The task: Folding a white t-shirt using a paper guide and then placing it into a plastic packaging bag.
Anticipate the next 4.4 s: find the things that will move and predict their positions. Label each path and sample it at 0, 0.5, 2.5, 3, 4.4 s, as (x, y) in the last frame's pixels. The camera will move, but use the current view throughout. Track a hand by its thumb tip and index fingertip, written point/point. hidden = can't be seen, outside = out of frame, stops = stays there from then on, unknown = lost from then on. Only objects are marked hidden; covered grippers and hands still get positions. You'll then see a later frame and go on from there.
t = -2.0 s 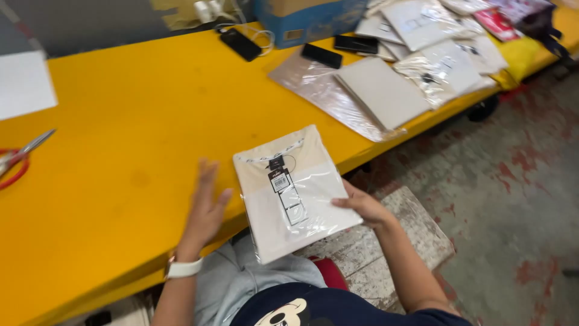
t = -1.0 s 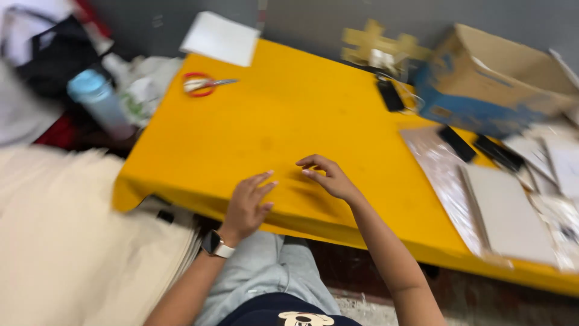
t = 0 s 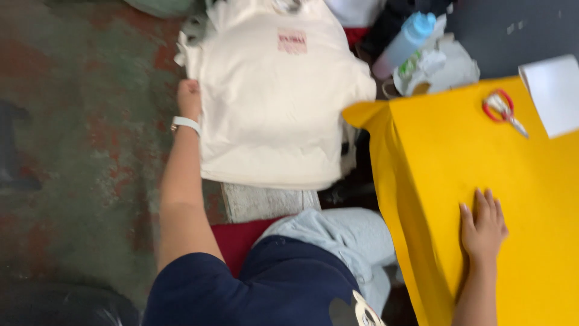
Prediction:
left hand: (196, 89)/(197, 80) (198, 99)/(195, 104) outside (207, 86)/(199, 80) (214, 161)/(212, 160)
right hand: (464, 206)/(478, 191) (352, 160)/(351, 151) (263, 195)/(257, 174) (265, 197)/(259, 177) (248, 189)/(243, 152)

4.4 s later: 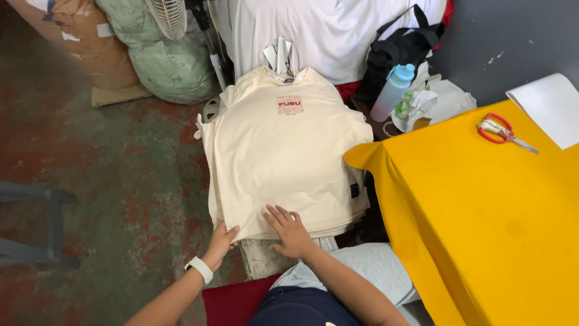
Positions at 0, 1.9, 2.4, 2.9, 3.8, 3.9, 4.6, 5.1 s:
cream white t-shirt: (285, 158) (260, 104) (384, 174) (566, 296) (536, 306) (532, 291) (552, 307) outside
left hand: (238, 226)/(236, 225) (57, 62)/(58, 45) unknown
right hand: (272, 249)/(263, 214) (430, 113)/(422, 110) outside outside outside outside outside outside

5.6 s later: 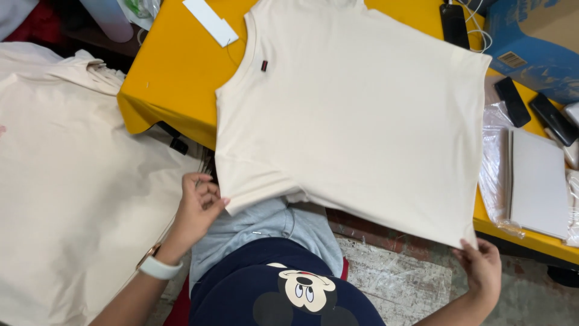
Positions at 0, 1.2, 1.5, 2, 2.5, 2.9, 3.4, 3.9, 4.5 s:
cream white t-shirt: (353, 118) (358, 101) (358, 101) (351, 107) (344, 85) stops
grey cardboard folding sheet: (539, 183) (539, 183) (539, 183) (543, 172) (471, 86) (314, 131) (334, 114) (332, 120) (296, 89)
left hand: (226, 197)/(208, 176) (249, 19)/outside (233, 129)/(244, 93) (215, 147)/(203, 139) (241, 141)/(246, 120) (272, 128)/(275, 108) (255, 101)/(249, 69) (276, 39)/(269, 8) (247, 83)/(237, 57)
right hand: (467, 239)/(480, 239) (420, 283)/(414, 276) (537, 203)/(565, 203) (512, 188)/(533, 189) (470, 157)/(463, 146) (347, 114)/(352, 83) (357, 95)/(358, 83) (358, 94)/(358, 81) (321, 60)/(322, 45)

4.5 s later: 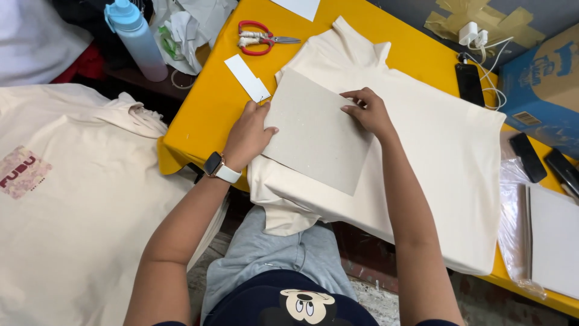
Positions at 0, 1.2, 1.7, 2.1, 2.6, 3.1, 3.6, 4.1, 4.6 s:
cream white t-shirt: (385, 149) (385, 149) (369, 159) (381, 152) (395, 152) (398, 158) (413, 157) (412, 144) (394, 132)
grey cardboard folding sheet: (317, 131) (325, 116) stops
left hand: (275, 129)/(267, 105) (259, 218)/(250, 204) (278, 237)/(282, 219) (321, 139)/(298, 149) (307, 95)/(289, 103) (303, 97)/(293, 103) (298, 95)/(285, 98) (296, 93)/(292, 95) (295, 92)/(290, 94)
right hand: (343, 109)/(345, 95) (302, 171)/(294, 132) (304, 169)/(294, 134) (313, 152)/(294, 134) (314, 142)/(323, 111) (466, 233)/(473, 234) (460, 276)/(449, 274) (484, 244)/(486, 232) (482, 190)/(492, 194)

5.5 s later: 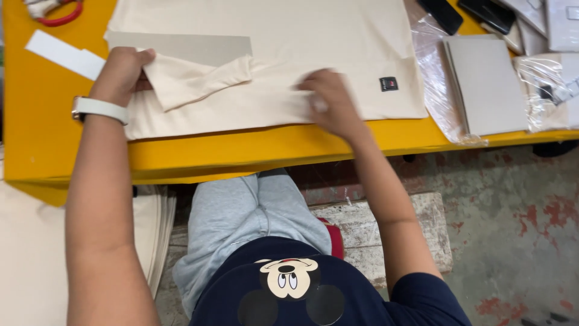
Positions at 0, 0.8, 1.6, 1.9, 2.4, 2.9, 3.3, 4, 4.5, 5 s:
cream white t-shirt: (267, 63) (265, 54) (264, 83) (272, 82) (272, 81) (268, 84) (269, 82) (268, 82) (269, 84) (274, 79)
left hand: (154, 51)/(154, 55) (164, 59)/(165, 71) (155, 48)/(152, 62) (115, 35)/(130, 50) (202, 80)/(170, 44) (202, 84)/(174, 47) (197, 79)/(172, 46) (177, 72)/(172, 50) (168, 83)/(179, 68) (158, 49)/(162, 39)
right hand: (317, 95)/(302, 88) (198, 10)/(178, 6) (172, 157)/(185, 143) (170, 166)/(181, 145) (188, 180)/(186, 174) outside (435, 85)/(428, 67) (412, 28)/(415, 30) (388, 71)/(386, 61) (261, 45)/(259, 35)

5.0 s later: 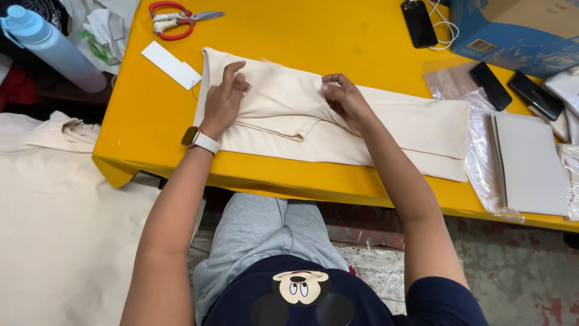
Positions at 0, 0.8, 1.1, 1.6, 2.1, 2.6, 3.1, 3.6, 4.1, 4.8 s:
cream white t-shirt: (330, 118) (322, 124) (318, 116) (216, 103) (244, 106) (320, 134) (316, 131) (314, 129) stops
left hand: (243, 76)/(247, 68) (241, 101)/(241, 75) (271, 114)/(264, 89) (252, 119)/(250, 101) (224, 103)/(227, 81) (252, 64)/(256, 57) (283, 101)/(270, 105) (272, 93)/(265, 93) (279, 82)/(275, 62) (265, 76)/(262, 49)
right hand: (326, 87)/(325, 79) (467, 149)/(476, 155) (448, 120)/(460, 113) (271, 12)/(263, 9) (329, 95)/(331, 89) (407, 151)/(397, 153) (357, 71)/(358, 75) (350, 72)/(354, 77) (336, 65)/(347, 50) (348, 45)/(364, 31)

